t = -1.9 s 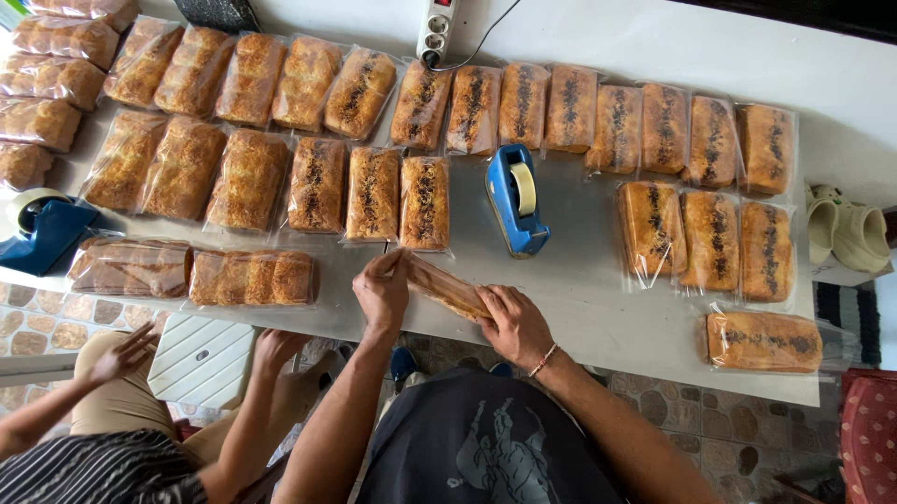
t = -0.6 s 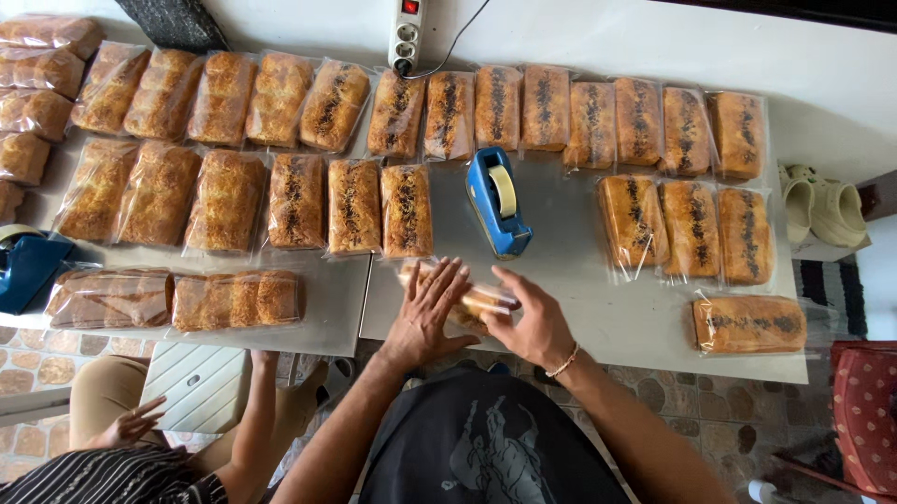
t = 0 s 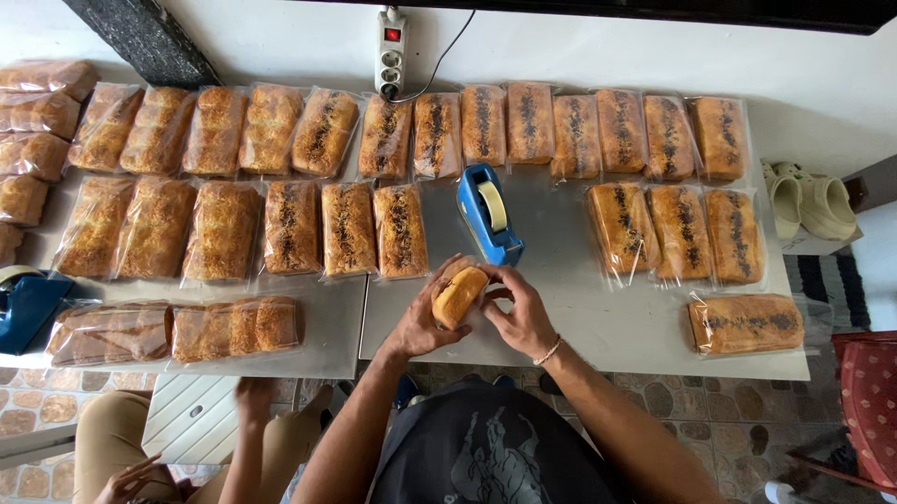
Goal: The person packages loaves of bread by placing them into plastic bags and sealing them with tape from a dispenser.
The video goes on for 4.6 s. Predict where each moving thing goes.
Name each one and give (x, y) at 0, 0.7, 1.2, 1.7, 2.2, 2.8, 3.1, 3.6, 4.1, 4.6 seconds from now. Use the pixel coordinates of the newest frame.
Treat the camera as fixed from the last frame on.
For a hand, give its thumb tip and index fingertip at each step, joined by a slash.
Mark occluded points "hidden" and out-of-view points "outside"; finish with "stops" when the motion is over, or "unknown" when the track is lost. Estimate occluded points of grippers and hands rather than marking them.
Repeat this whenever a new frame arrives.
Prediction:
left hand: (472, 331)/(462, 262) (451, 284)/(447, 264) (452, 281)/(444, 260) (459, 281)/(449, 264) (446, 276)/(453, 264) (438, 281)/(452, 274) (427, 287)/(447, 276) (438, 295)/(452, 295) (458, 292)/(468, 305) (476, 312)/(487, 286)
right hand: (478, 299)/(477, 267) (473, 275)/(475, 258) (507, 279)/(490, 257) (478, 277)/(483, 246) (476, 267)/(473, 246) (479, 266)/(470, 262) (481, 264)/(473, 262) (483, 261)/(482, 260) stops

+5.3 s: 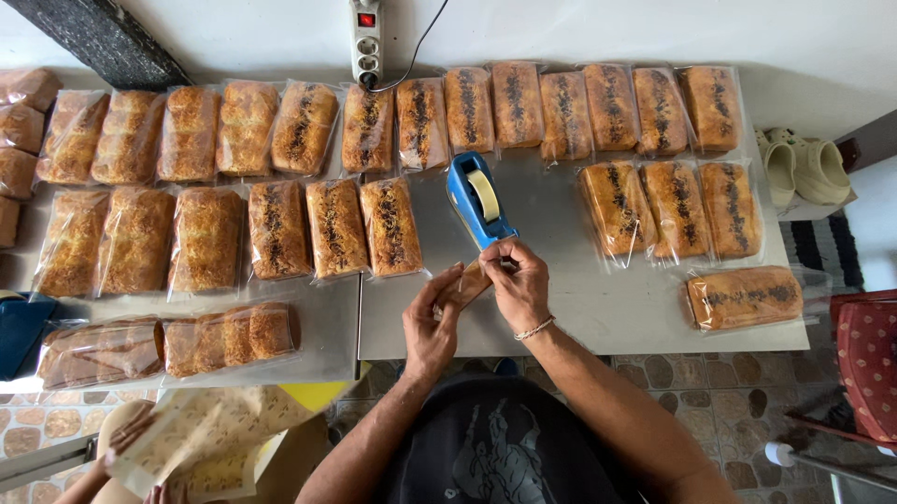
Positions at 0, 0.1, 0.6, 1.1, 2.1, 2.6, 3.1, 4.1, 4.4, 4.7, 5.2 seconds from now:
left hand: (455, 299)/(461, 270) (449, 300)/(462, 275) (453, 300)/(467, 291) (455, 288)/(477, 290) (476, 310)/(493, 276) (483, 311)/(496, 278) (475, 309)/(476, 271) (482, 308)/(474, 263) (482, 309)/(471, 264) (485, 309)/(471, 264) (498, 312)/(477, 264)
right hand: (482, 257)/(482, 259) (483, 256)/(483, 257) (482, 259)/(480, 257) (479, 262)/(477, 262) (491, 261)/(491, 249) (500, 256)/(499, 243) (468, 255)/(471, 229) (513, 236)/(516, 236) (515, 245)/(517, 247) (499, 281)/(499, 282) (499, 282)/(503, 286)

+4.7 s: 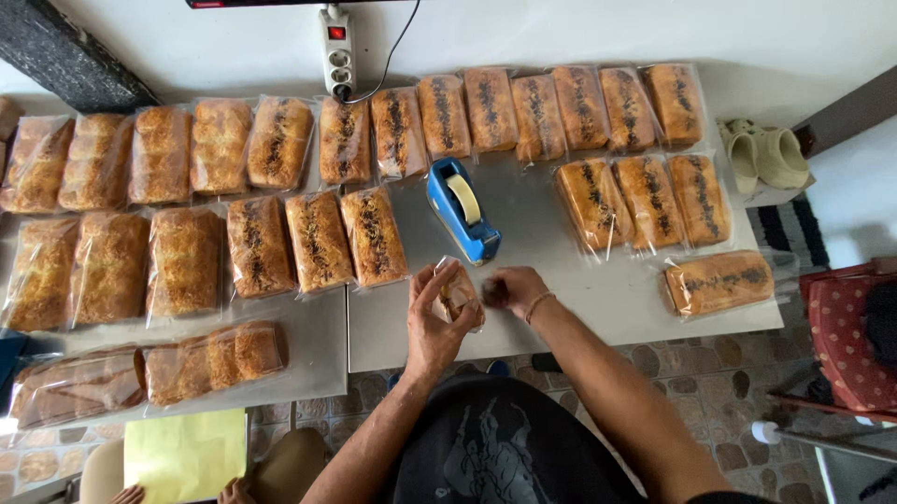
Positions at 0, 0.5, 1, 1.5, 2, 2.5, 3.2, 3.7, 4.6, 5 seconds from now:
left hand: (475, 309)/(458, 266) (488, 311)/(464, 265) (492, 316)/(462, 266) (496, 321)/(458, 265) (498, 317)/(462, 260) (502, 322)/(461, 265) (502, 321)/(460, 262) (500, 318)/(459, 263) (504, 326)/(467, 270) (502, 326)/(466, 267)
right hand: (487, 282)/(487, 283) (486, 281)/(491, 285) (467, 275)/(479, 284) (483, 301)/(492, 305) (488, 311)/(467, 267) (487, 224)/(490, 226) (499, 245)/(503, 243) (477, 266)/(478, 264) (451, 263)/(461, 222) (469, 275)/(476, 215)

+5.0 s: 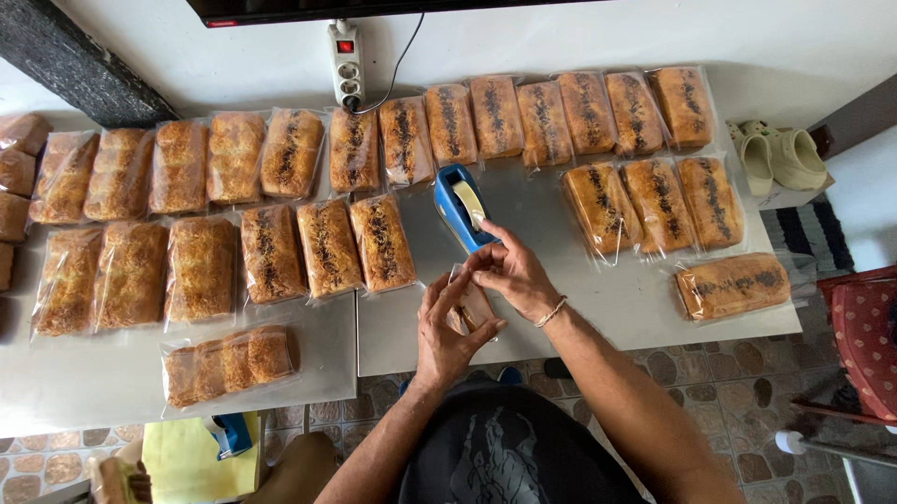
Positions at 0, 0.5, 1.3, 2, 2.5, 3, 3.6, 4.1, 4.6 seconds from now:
right hand: (472, 279)/(478, 220) (467, 275)/(482, 223) (472, 270)/(467, 261) (462, 269)/(470, 259) (460, 268)/(469, 259) (464, 270)/(464, 264) (467, 267)/(459, 268) (480, 263)/(477, 272) (480, 351)/(497, 311)

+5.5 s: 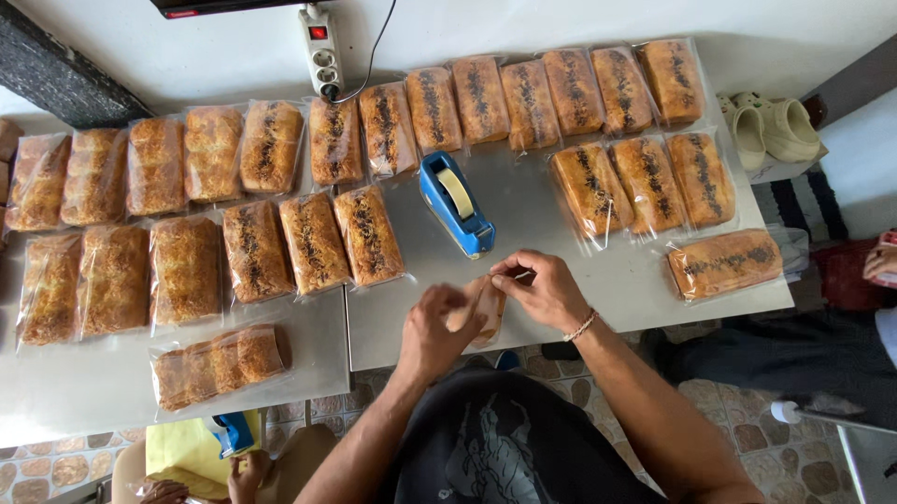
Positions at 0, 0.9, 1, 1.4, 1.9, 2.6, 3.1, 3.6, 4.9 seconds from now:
left hand: (480, 317)/(468, 315) (490, 277)/(489, 269) (489, 278)/(488, 271) (485, 276)/(486, 273) (481, 275)/(480, 270) stops
right hand: (494, 280)/(496, 271) (484, 274)/(487, 251) (486, 269)/(486, 255) (484, 270)/(482, 268) (493, 248)/(492, 248) (491, 232)/(488, 225) (480, 262)/(483, 260) (476, 272)/(481, 272) (479, 263)/(479, 259)

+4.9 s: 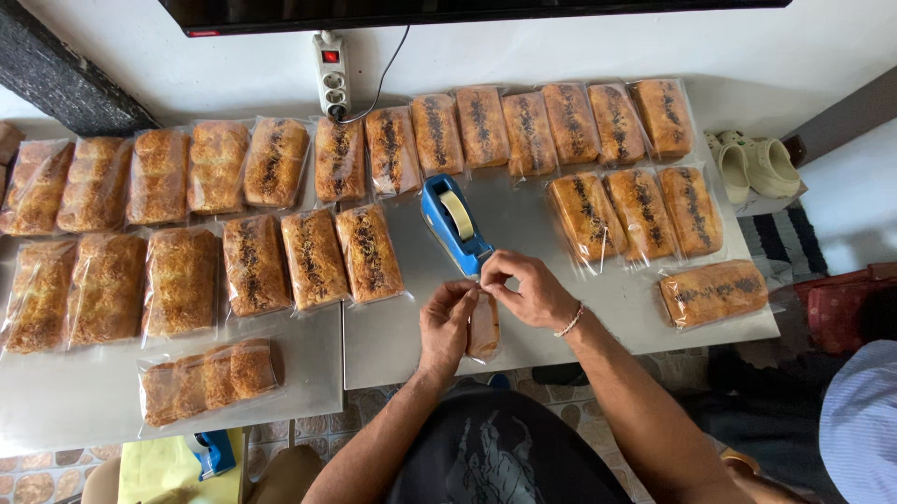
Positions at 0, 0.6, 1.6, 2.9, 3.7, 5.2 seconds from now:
bread loaf in clear plastic bag: (481, 323) (480, 325) (443, 316) (464, 312) (456, 315) (450, 327)
left hand: (478, 290)/(480, 287) (477, 293)/(476, 289) (418, 273)/(424, 281) (478, 348)/(446, 289) (430, 300)/(442, 280) (431, 307)/(436, 298)
right hand: (481, 282)/(481, 278) (486, 289)/(487, 289) (445, 362)/(452, 279) (461, 305)/(471, 313) (452, 329)/(454, 301) (481, 243)/(483, 240)

